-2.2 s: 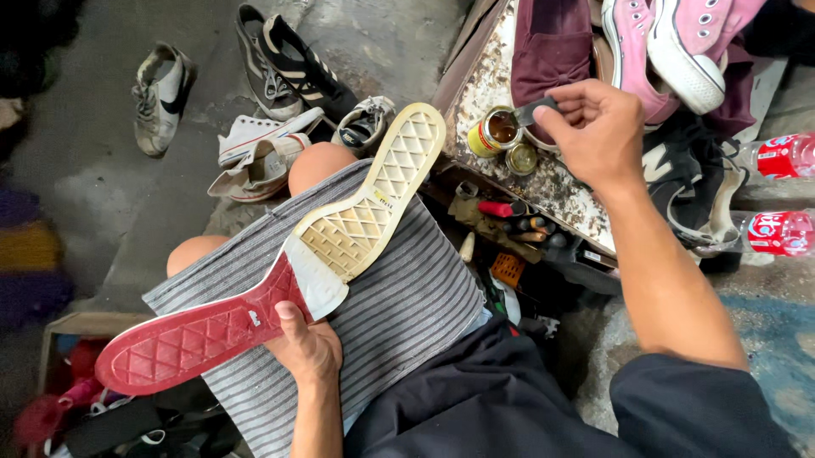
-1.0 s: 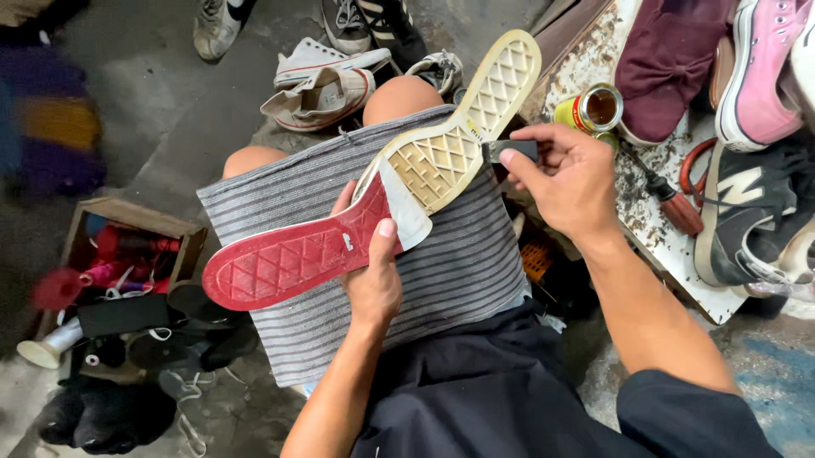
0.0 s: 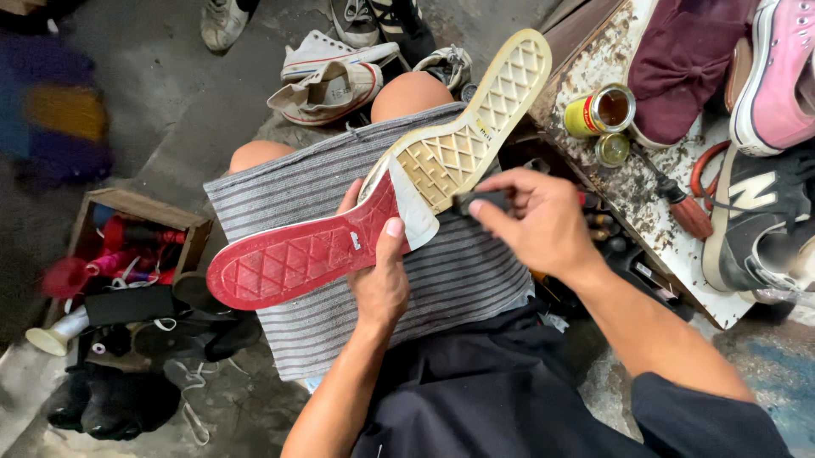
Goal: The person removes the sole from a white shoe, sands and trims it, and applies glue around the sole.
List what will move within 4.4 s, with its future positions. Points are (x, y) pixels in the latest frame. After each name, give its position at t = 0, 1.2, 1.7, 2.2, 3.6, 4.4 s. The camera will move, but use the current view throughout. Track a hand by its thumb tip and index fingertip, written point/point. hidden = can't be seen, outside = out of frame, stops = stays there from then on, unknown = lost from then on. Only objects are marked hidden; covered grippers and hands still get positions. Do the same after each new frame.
cream shoe sole with peeled-back red insole: (407, 201) (405, 190) (411, 188) (407, 189) (393, 216) (412, 221)
flat black glue spreader: (483, 201) (529, 170) (483, 204) (509, 166) (627, 103) (663, 106)
left hand: (388, 223)/(347, 185) (379, 200)/(364, 183) (391, 198)/(369, 179) (387, 205)/(366, 187) (361, 237)/(343, 197) (384, 240)/(353, 194)
right hand: (483, 201)/(484, 182) (526, 174)/(535, 156) (477, 208)/(473, 213) (501, 186)/(496, 188) (628, 102)/(638, 87) (672, 99)/(688, 92)

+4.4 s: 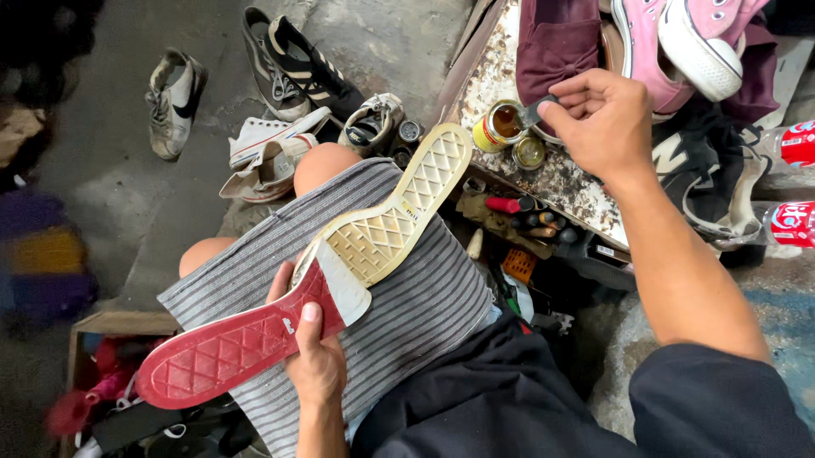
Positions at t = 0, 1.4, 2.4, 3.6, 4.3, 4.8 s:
cream shoe sole with peeled-back red insole: (340, 277) (359, 268) stops
flat black glue spreader: (537, 111) (429, 196) (403, 199) (380, 214) (364, 230) (380, 213)
left hand: (311, 306)/(282, 267) (338, 307)/(314, 284) (339, 308)/(316, 284) (338, 301)/(315, 278) stops
right hand: (542, 103)/(552, 93) (429, 204)/(435, 190) (396, 209)/(400, 199) (386, 218)/(379, 204) (373, 240)/(366, 250) (394, 223)/(384, 232)

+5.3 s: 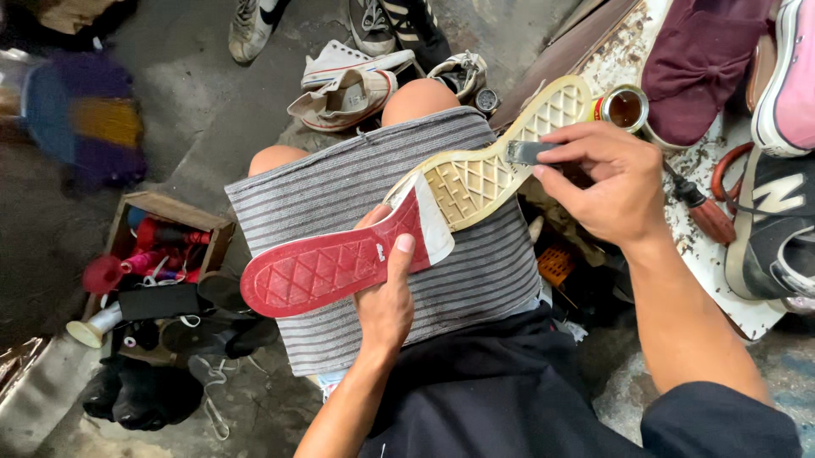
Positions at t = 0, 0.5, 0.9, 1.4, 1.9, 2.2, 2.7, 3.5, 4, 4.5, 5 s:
cream shoe sole with peeled-back red insole: (430, 216) (430, 217) (430, 217) (426, 219) (425, 216) (425, 214) (412, 214) (406, 219) (395, 209) (396, 217) (409, 201)
flat black glue spreader: (532, 153) (523, 148) (499, 153) (447, 162) (445, 188) (457, 205) (542, 135) (522, 213) (659, 109) (638, 108) (663, 119)
left hand: (402, 239)/(381, 211) (407, 240)/(383, 214) (407, 240)/(383, 214) (405, 240)/(380, 214) (402, 238)/(380, 212) (395, 236)/(375, 209) (383, 240)/(361, 213) (376, 245)/(354, 218) (361, 234)/(335, 219) (356, 235)/(335, 211) (357, 227)/(355, 222)
right hand: (538, 164)/(545, 154) (525, 157)/(531, 149) (503, 165)/(509, 154) (452, 171)/(452, 169) (460, 188)/(456, 191) (472, 208)/(466, 207) (534, 154)/(532, 146) (508, 203)/(508, 187) (662, 111)/(679, 98) (638, 107)/(644, 91) (678, 112)/(689, 105)

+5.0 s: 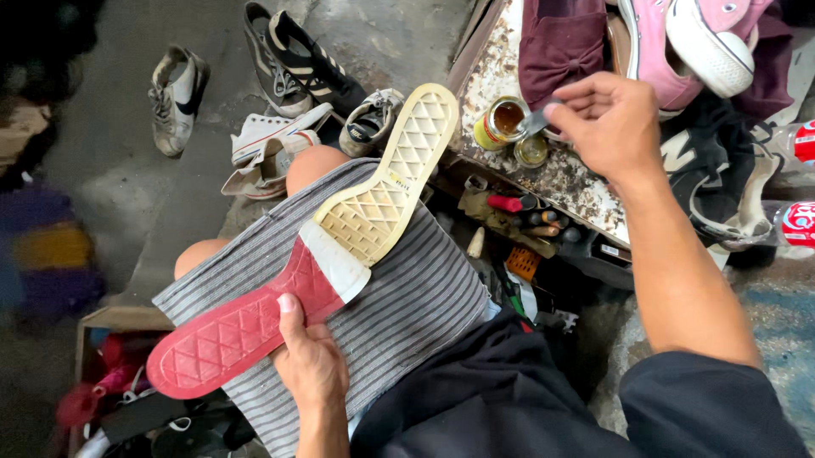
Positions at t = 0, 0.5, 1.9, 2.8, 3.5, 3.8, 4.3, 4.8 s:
cream shoe sole with peeled-back red insole: (334, 257) (344, 241) (348, 249) (346, 257) (348, 255) (346, 256) (345, 256) (339, 262)
flat black glue spreader: (537, 118) (405, 224) (393, 203) (379, 265) (357, 235) (348, 222) (337, 212) (334, 209)
left hand: (283, 300)/(288, 291) (312, 287)/(340, 297) (320, 300)/(307, 283) (310, 305)/(294, 284) (310, 302)/(299, 281) (308, 298)/(294, 276) (307, 301)/(294, 279) (302, 296)/(286, 271)
right hand: (547, 109)/(554, 100) (416, 230)/(414, 209) (400, 194)/(402, 180) (385, 256)/(380, 259) (347, 223)/(339, 224) (350, 231)/(344, 228) (356, 227)/(353, 228) (343, 204)/(346, 193)

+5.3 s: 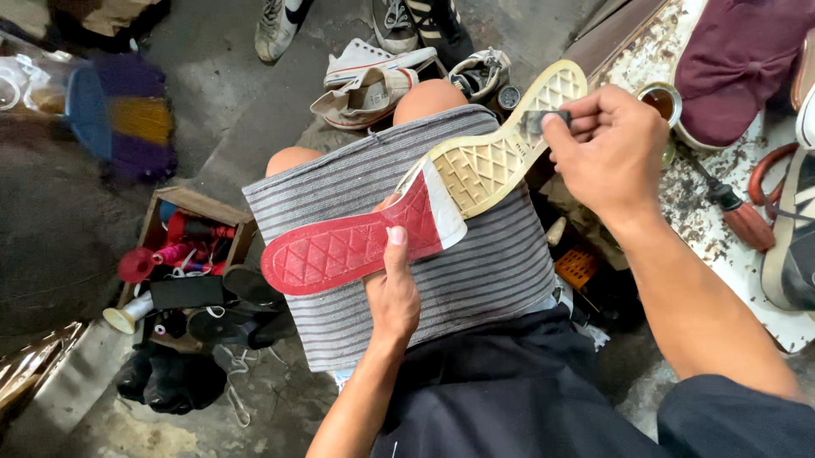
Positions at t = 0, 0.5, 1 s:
cream shoe sole with peeled-back red insole: (441, 201) (427, 211) (413, 218)
flat black glue spreader: (545, 120) (500, 151) (549, 111)
left hand: (399, 231)/(390, 202) (382, 240)/(377, 211) (365, 246)/(362, 217)
right hand: (545, 118)/(557, 114) (516, 139)/(525, 136) (543, 117)/(549, 109)

